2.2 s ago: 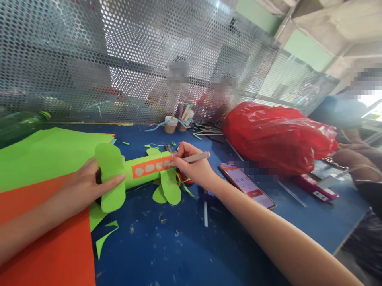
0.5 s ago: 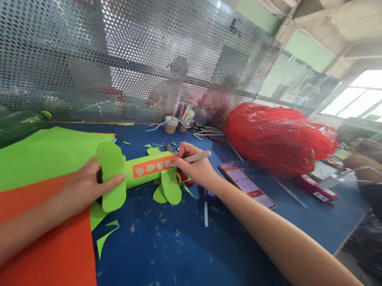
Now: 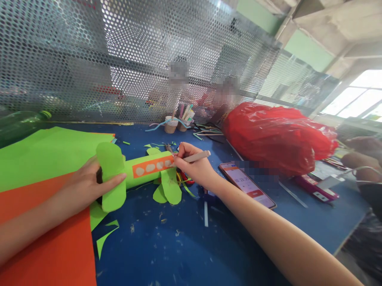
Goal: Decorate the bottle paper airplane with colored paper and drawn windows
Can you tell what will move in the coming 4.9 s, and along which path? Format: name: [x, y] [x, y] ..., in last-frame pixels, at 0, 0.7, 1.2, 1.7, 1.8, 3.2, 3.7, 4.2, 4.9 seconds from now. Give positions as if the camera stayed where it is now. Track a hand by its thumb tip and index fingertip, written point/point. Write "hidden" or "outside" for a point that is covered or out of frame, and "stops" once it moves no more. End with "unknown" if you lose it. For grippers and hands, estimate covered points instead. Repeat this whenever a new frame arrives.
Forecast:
white marker pen: [192, 158] [194, 157] [193, 157] [194, 158] [194, 157] [152, 198] [149, 194] [146, 195] [157, 189]
left hand: [126, 172]/[121, 164] [126, 172]/[121, 163] [126, 171]/[121, 163] [126, 171]/[119, 163] [125, 167]/[118, 164] [117, 175]/[130, 159] [115, 171]/[128, 160] stops
right hand: [175, 159]/[183, 160] [175, 158]/[183, 160] [176, 158]/[183, 160] [176, 157]/[183, 159] [175, 156]/[184, 158] [138, 195]/[143, 194] [136, 191]/[142, 193] [130, 196]/[136, 195] [144, 183]/[150, 188]

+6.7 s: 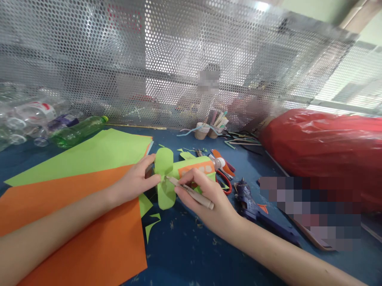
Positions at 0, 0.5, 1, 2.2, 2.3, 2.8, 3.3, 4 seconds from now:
white marker pen: [191, 193] [196, 197] [196, 201] [188, 197] [194, 192] [194, 197] stops
right hand: [178, 187]/[182, 190] [183, 191]/[190, 195] [185, 193]/[192, 200] [174, 191]/[181, 195] [180, 185]/[187, 191] [187, 192]/[189, 194] stops

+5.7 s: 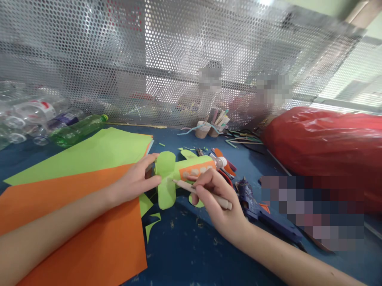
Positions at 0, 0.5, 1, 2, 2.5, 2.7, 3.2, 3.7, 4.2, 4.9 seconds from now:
white marker pen: [203, 194] [193, 199] [193, 199] [193, 199] [191, 199] [191, 199] [191, 199] [192, 198] [192, 200] [198, 198]
right hand: [196, 186]/[200, 195] [187, 193]/[188, 199] [186, 193]/[189, 201] [186, 193]/[188, 200] [185, 194]/[187, 201] [185, 194]/[187, 201] [184, 195]/[187, 202] [186, 193]/[188, 201] [185, 194]/[188, 202] [193, 190]/[195, 198]

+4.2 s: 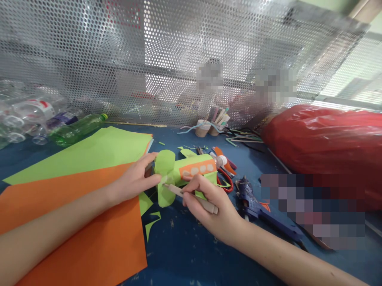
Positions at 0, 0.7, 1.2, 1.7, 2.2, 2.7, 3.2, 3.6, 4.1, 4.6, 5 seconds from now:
right hand: [185, 193]/[188, 201] [193, 189]/[195, 197] [189, 190]/[190, 196] [189, 191]/[190, 198] [190, 190]/[192, 197] [191, 188]/[192, 196] [190, 189]/[192, 198] [189, 190]/[191, 199] [188, 191]/[190, 199] [191, 188]/[193, 196] [190, 187]/[192, 195]

